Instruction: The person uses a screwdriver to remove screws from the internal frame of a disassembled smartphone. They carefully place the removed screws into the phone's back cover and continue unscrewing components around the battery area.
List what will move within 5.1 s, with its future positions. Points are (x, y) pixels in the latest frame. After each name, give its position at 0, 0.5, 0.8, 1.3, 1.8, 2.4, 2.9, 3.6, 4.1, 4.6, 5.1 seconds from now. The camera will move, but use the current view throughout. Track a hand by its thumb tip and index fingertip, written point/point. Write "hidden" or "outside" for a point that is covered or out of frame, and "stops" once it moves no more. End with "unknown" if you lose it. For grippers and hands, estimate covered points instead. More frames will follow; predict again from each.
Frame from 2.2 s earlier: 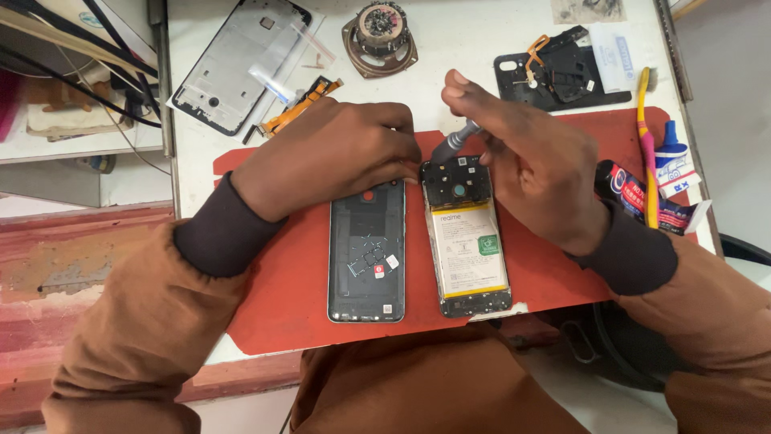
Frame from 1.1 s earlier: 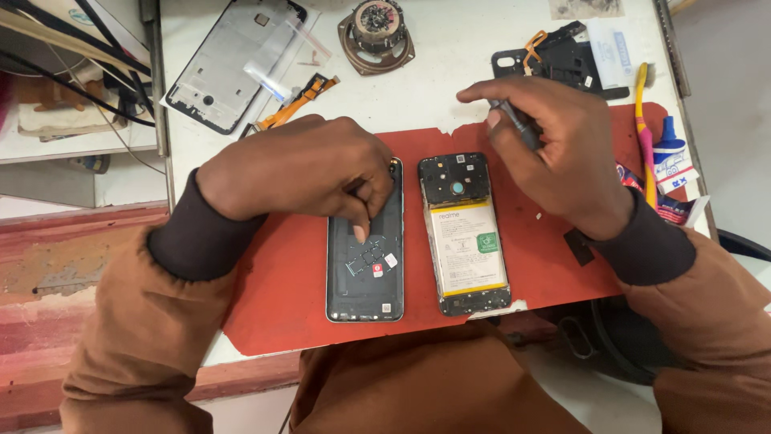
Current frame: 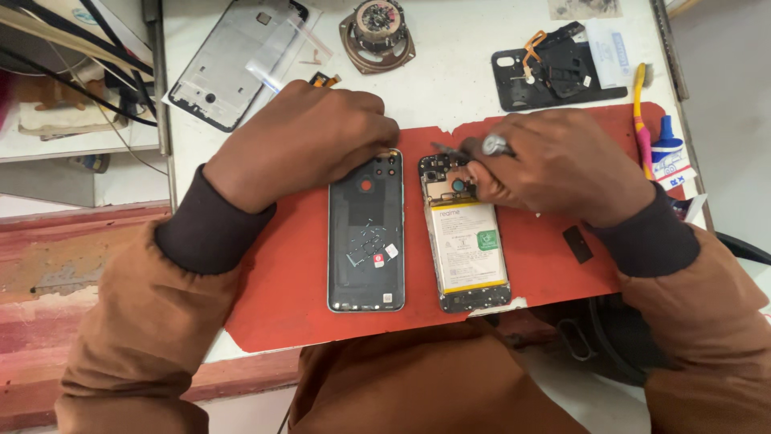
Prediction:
silver precision screwdriver: (495, 146) (513, 132) (507, 143) (518, 131) (519, 128) (519, 129) (579, 120) (543, 249) (536, 225) (556, 183) (555, 190)
opened smartphone with exposed battery: (465, 233) (465, 233) (465, 233) (465, 233) (465, 233) (465, 233) (465, 233) (459, 233) (449, 165) (447, 158) (453, 157)
black motherboard cover plate: (455, 151) (453, 137) (453, 137) (371, 163) (372, 165) (369, 164) (376, 166) (371, 161) hidden hidden hidden
left hand: (381, 147)/(379, 140) (421, 147)/(407, 123) (426, 121)/(423, 110) (385, 147)/(379, 137) (385, 192)/(378, 139) (373, 189)/(380, 138) (370, 193)/(382, 142) (382, 189)/(388, 150) (410, 200)/(411, 171) (420, 215)/(429, 187) (424, 211)/(426, 187)
right hand: (475, 172)/(498, 156) (478, 151)/(491, 157) (458, 174)/(482, 153) (458, 170)/(454, 132) (460, 171)/(456, 133) (461, 171)/(456, 134) (490, 125)/(495, 84) (477, 318)/(475, 224) (476, 239)/(501, 165) (528, 186)/(614, 134) (525, 198)/(598, 151)

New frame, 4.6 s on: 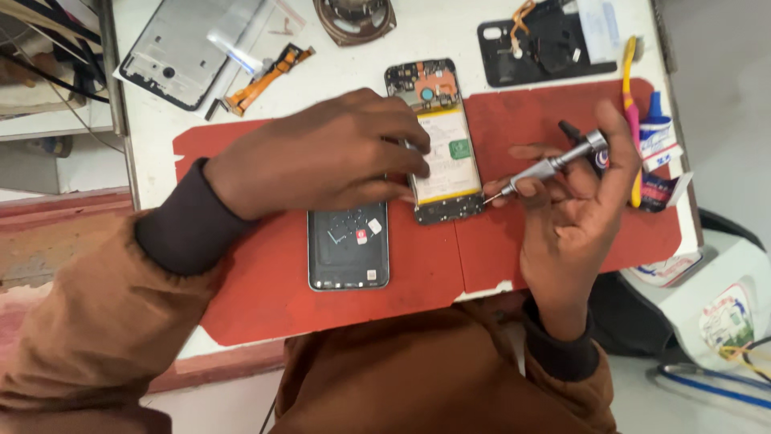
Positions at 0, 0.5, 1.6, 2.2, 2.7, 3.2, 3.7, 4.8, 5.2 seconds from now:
silver precision screwdriver: (548, 166) (548, 174) (526, 187) (517, 186) (532, 182) (509, 189) (498, 197) (533, 195) (532, 193)
right hand: (519, 171)/(610, 114) (516, 183)/(592, 132) (497, 190)/(538, 158) (507, 191)/(536, 157) (517, 179)/(561, 149) (507, 190)/(521, 162) (490, 197)/(508, 179) (530, 202)/(561, 165) (536, 197)/(556, 163)

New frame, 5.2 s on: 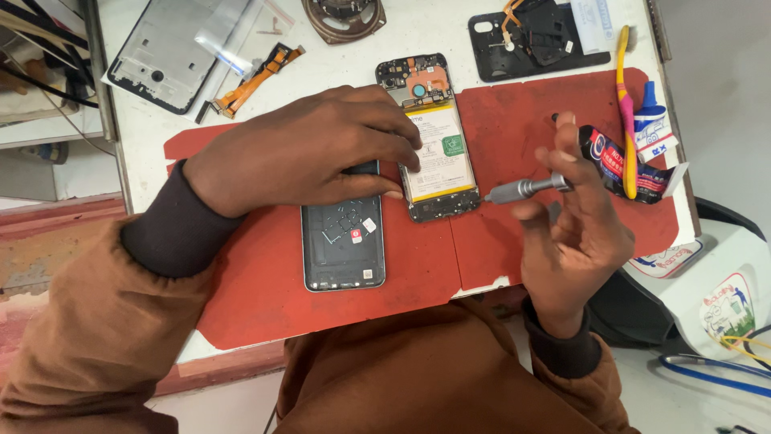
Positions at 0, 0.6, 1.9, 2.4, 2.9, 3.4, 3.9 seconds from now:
silver precision screwdriver: (526, 188) (527, 189) (535, 201) (543, 174) (541, 176) (539, 177) (534, 182)
left hand: (395, 200)/(406, 167) (394, 197)/(406, 167) (440, 235)/(436, 194) (431, 229)/(430, 203) (432, 228)/(435, 201) stops
right hand: (530, 191)/(549, 157) (530, 196)/(555, 158) (529, 205)/(607, 159) (535, 183)/(593, 136) (534, 180)/(595, 139) (530, 182)/(591, 139) (520, 192)/(571, 153)

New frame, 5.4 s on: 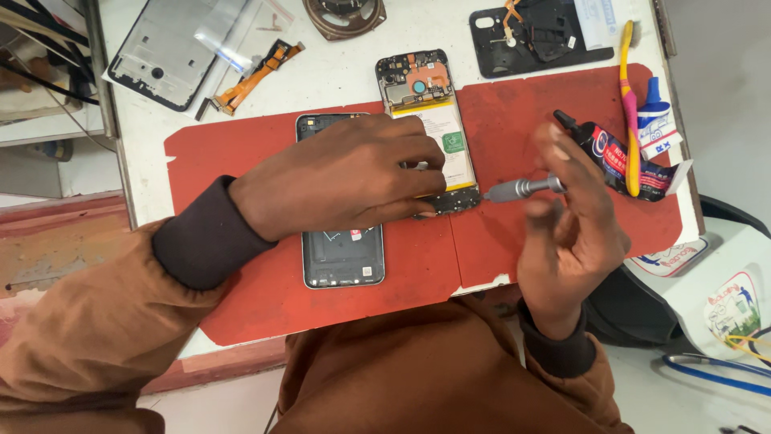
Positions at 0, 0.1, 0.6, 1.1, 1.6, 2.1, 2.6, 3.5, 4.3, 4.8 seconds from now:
silver precision screwdriver: (522, 188) (522, 187) (528, 185) (528, 188) (526, 183) (557, 181) (544, 177) (518, 190) (523, 189) (540, 178)
left hand: (427, 219)/(433, 188) (427, 218)/(432, 187) (411, 191)/(423, 177) (418, 201)/(419, 180) (415, 198)/(424, 175) stops
right hand: (522, 195)/(556, 155) (512, 194)/(560, 151) (536, 180)/(569, 147) (535, 190)/(566, 156) (520, 193)/(561, 150) (528, 189)/(611, 151) (521, 180)/(591, 139) (497, 199)/(540, 166) (520, 190)/(555, 159) (515, 186)/(587, 149)

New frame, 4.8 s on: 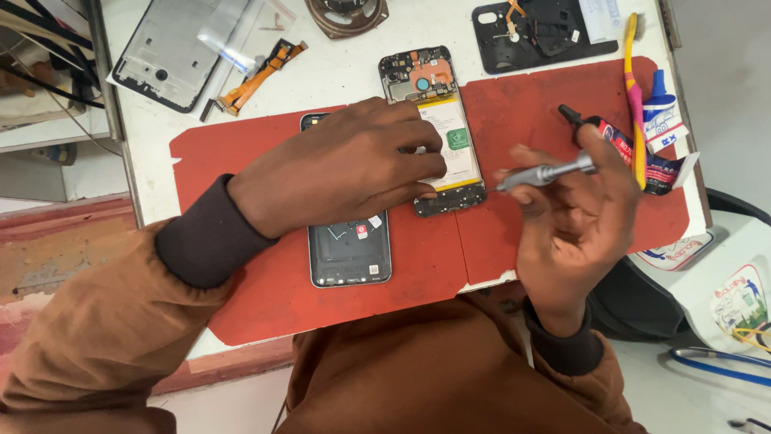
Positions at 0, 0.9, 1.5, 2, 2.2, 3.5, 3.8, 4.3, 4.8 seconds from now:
silver precision screwdriver: (543, 175) (550, 163) (553, 162) (542, 167) (561, 164) (529, 167) (521, 165) stops
right hand: (519, 183)/(591, 144) (526, 173)/(602, 134) (530, 171)/(612, 133) (517, 176)/(582, 136) (529, 171)/(611, 132) (508, 173)/(550, 145) (531, 171)/(545, 138) (513, 168)/(540, 148) (528, 167)/(545, 136)

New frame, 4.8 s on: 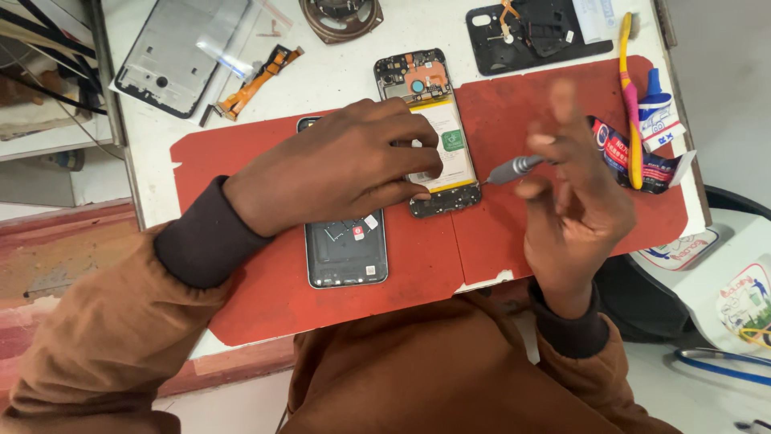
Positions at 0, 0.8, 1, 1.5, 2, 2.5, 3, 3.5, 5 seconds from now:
silver precision screwdriver: (518, 168) (538, 162) (543, 162) (539, 165) (540, 167) (541, 167) (543, 164) (539, 169) (537, 170)
right hand: (526, 167)/(542, 136) (536, 171)/(575, 126) (554, 162)/(583, 124) (534, 173)/(583, 120) (539, 177)/(583, 130) (543, 179)/(584, 131) (544, 173)/(588, 129) (553, 170)/(584, 131) (548, 175)/(578, 134)

